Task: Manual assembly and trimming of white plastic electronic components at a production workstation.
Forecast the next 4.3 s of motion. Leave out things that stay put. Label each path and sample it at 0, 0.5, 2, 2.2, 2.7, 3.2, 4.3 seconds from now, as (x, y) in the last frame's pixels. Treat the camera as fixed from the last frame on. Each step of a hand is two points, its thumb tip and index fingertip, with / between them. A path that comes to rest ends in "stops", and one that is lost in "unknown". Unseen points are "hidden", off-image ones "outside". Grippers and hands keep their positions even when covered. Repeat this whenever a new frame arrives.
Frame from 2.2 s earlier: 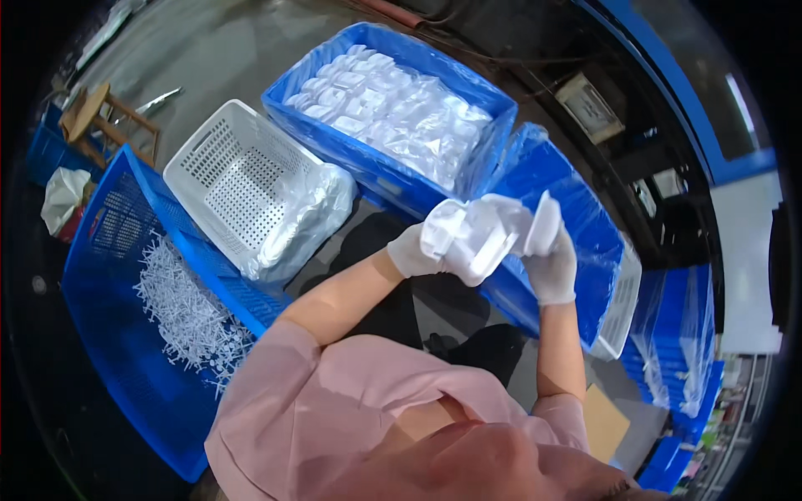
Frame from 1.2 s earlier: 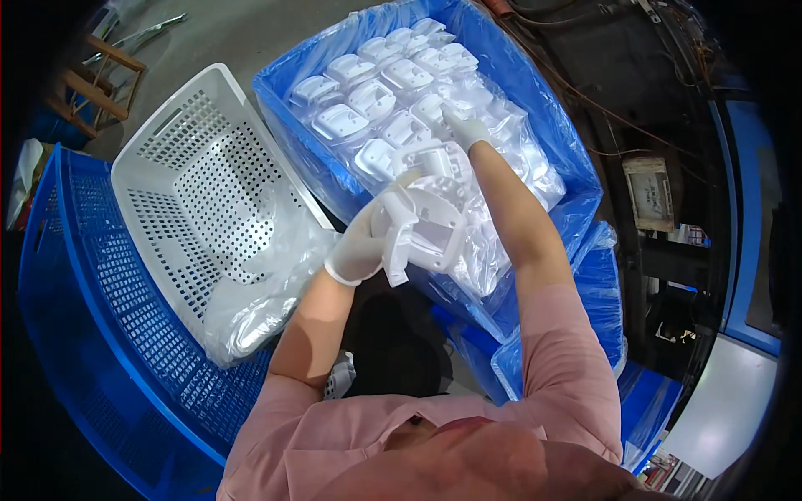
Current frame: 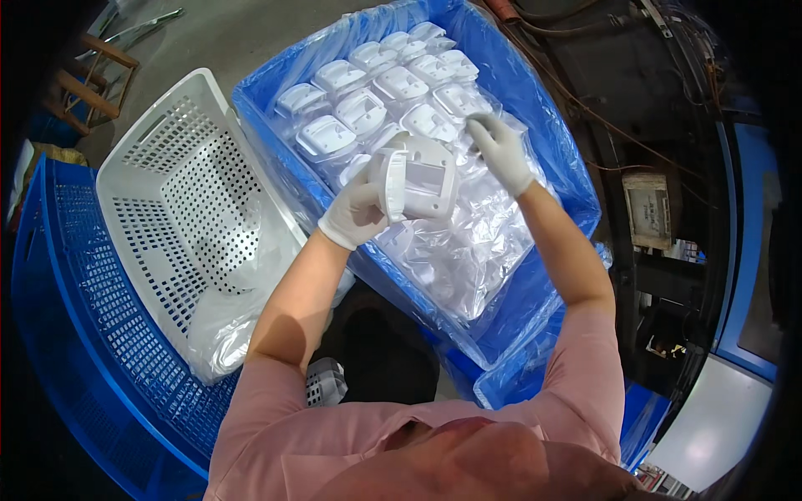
white plastic housing: (429, 178) (496, 105) (482, 95) stops
white plastic housing: (411, 183) (417, 158) (432, 192) (447, 227) (436, 184) (426, 204) (459, 159)
white plastic housing: (393, 185) (386, 172) (399, 196) (408, 218) (390, 159) (413, 157) (420, 191)
left hand: (394, 189)/(414, 148) (399, 188)/(400, 145) (401, 185)/(421, 172) (415, 211)/(443, 194) (392, 167)/(403, 147) (404, 163)/(414, 153) (396, 157)/(404, 148)
right hand: (469, 129)/(464, 122) (511, 113)/(511, 119) (454, 164)/(445, 157) (457, 182)/(442, 186) (446, 198)/(435, 190) (443, 210)/(423, 192) (472, 159)/(466, 174)

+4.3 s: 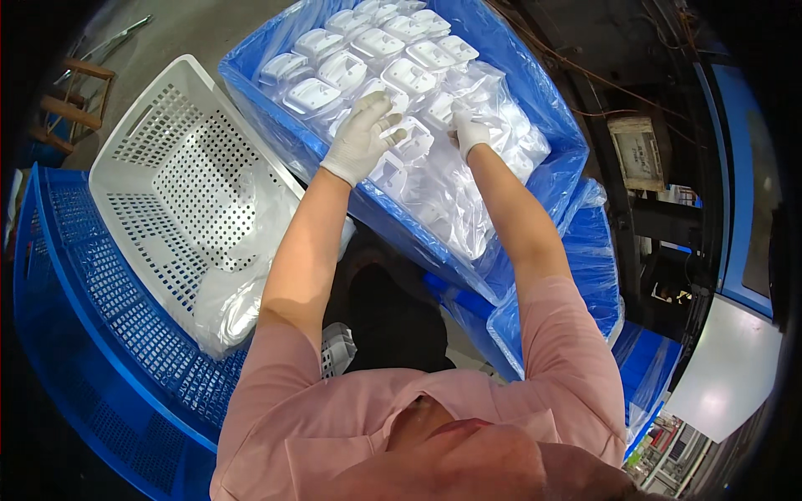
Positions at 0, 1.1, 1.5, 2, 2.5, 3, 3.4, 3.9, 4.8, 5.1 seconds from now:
left hand: (382, 102)/(388, 97) (378, 104)/(385, 105) (411, 140)/(405, 132) (415, 126)/(403, 119) (412, 140)/(399, 127) (422, 134)/(407, 125) (413, 126)/(398, 110) (385, 128)/(380, 118) (378, 138)/(367, 129) (430, 124)/(417, 106)
right hand: (455, 109)/(451, 124) (540, 285)/(544, 278) (501, 395)/(500, 393) (480, 393)/(481, 389) (479, 390)/(480, 387) (478, 386)/(478, 383) (480, 388)/(481, 383) (474, 395)/(475, 391) (463, 418)/(464, 416) (527, 355)/(527, 352)

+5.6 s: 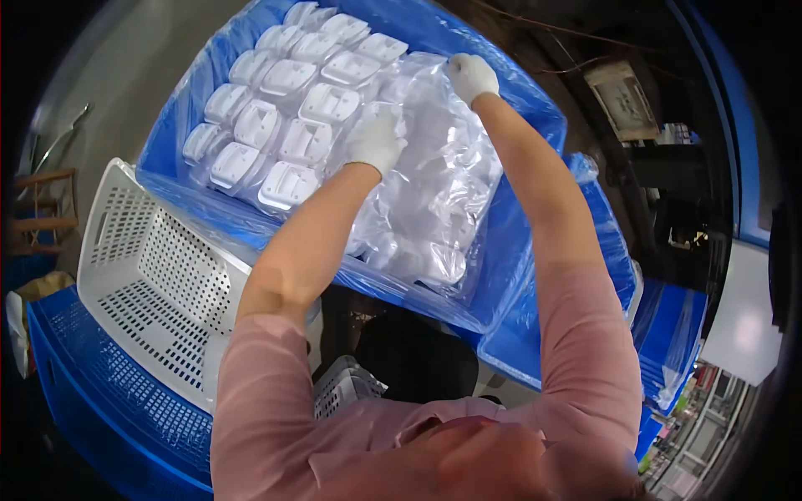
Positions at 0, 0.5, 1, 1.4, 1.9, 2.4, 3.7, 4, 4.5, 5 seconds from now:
left hand: (401, 140)/(387, 113) (395, 122)/(388, 122) (398, 129)/(398, 119) (396, 132)/(395, 124) (391, 129)/(390, 114) (390, 106)/(386, 85) (488, 464)/(495, 455) (454, 471)/(460, 469) outside outside
right hand: (451, 66)/(450, 66) (426, 55)/(433, 56) (428, 50)/(434, 48) (438, 58)/(442, 58) (555, 323)/(556, 318) (508, 465)/(509, 461) outside outside outside outside

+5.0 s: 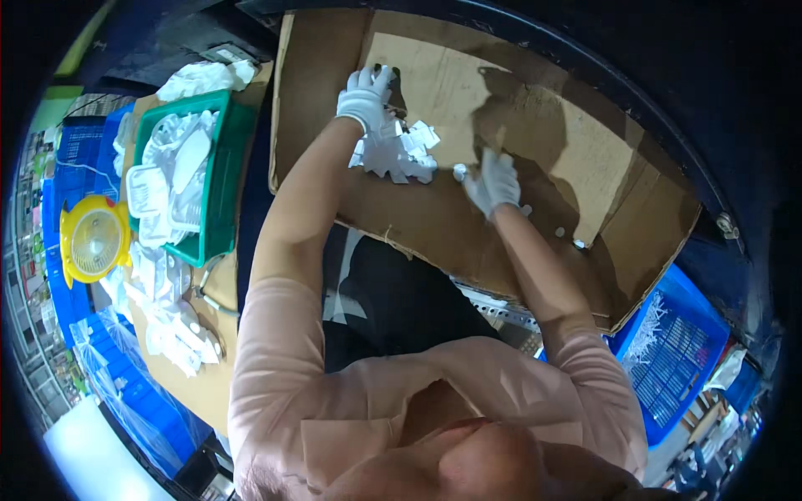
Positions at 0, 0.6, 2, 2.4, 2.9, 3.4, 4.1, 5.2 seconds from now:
bunch of white plastic scraps: (396, 144) (402, 145) (387, 143) (369, 130) (371, 169) (364, 176) (364, 208) (256, 419)
left hand: (389, 113)/(389, 68) (375, 167)/(377, 115) (387, 176)/(392, 115) (395, 172)/(365, 107) (342, 134)/(377, 120) (329, 157)/(361, 136) (314, 178)/(342, 161) (234, 435)/(227, 412)
right hand: (470, 176)/(487, 156) (401, 176)/(418, 125) (383, 165)/(390, 122) (365, 136)/(369, 101) (286, 147)/(323, 132) (278, 165)/(318, 135) (455, 145)/(432, 141) (391, 293)/(384, 293)

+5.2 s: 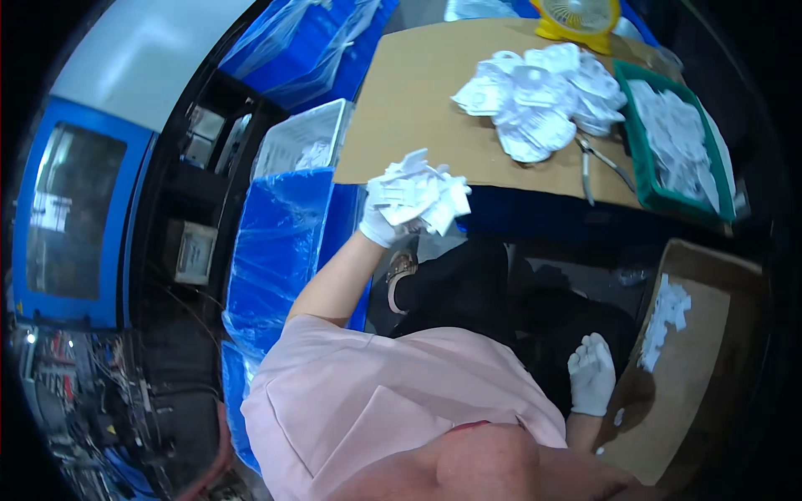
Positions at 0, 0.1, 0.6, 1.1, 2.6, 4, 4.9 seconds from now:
bunch of white plastic scraps: (420, 194) (359, 172) (268, 133) (354, 146) stops
white perforated basket with plastic liner: (302, 147) (302, 147) (302, 147) (311, 147) (330, 142) (335, 118) (308, 108)
left hand: (392, 163)/(426, 154) (346, 159)/(377, 145) (264, 130)/(273, 123) (353, 159)/(342, 157) (340, 166)/(341, 168) (375, 158)/(375, 157) (348, 169)/(346, 164)
right hand: (601, 343)/(594, 334) (595, 331)/(588, 324) (566, 300)/(560, 296) (568, 326)/(562, 325) (358, 109)/(355, 107) stops

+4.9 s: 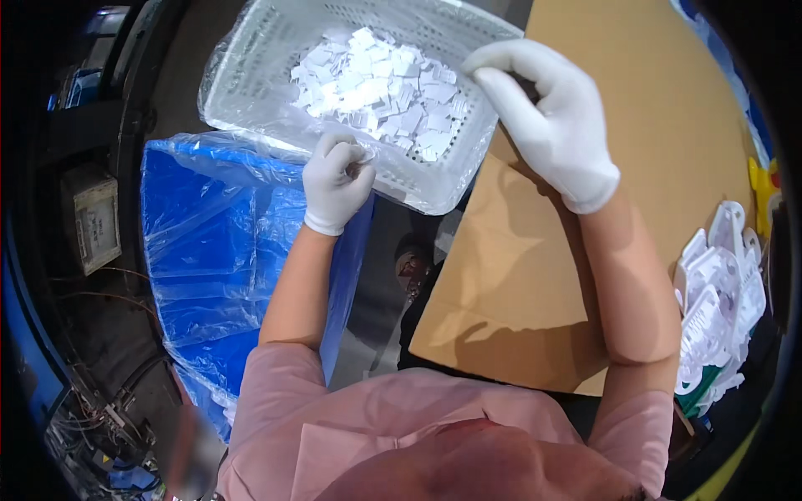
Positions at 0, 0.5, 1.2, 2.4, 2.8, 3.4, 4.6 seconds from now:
white perforated basket with plastic liner: (360, 94) (437, 408) outside hidden hidden hidden hidden
white plastic housing: hidden hidden (624, 461) (630, 379) (619, 415) (657, 394) (633, 491)
white plastic housing: hidden hidden (568, 442) (568, 442) (568, 442) (568, 442) (602, 415)
left hand: (363, 160)/(362, 155) (354, 128)/(352, 119) (539, 475)/(554, 481) (571, 439)/(572, 440) (584, 433)/(613, 420) (651, 371)/(667, 335) (625, 438)/(632, 442)
right hand: (489, 77)/(480, 69) (498, 69)/(492, 57) (576, 465)/(568, 462) (623, 379)/(631, 376) (614, 410)/(617, 405) (581, 448)/(577, 446) (601, 419)/(598, 411)

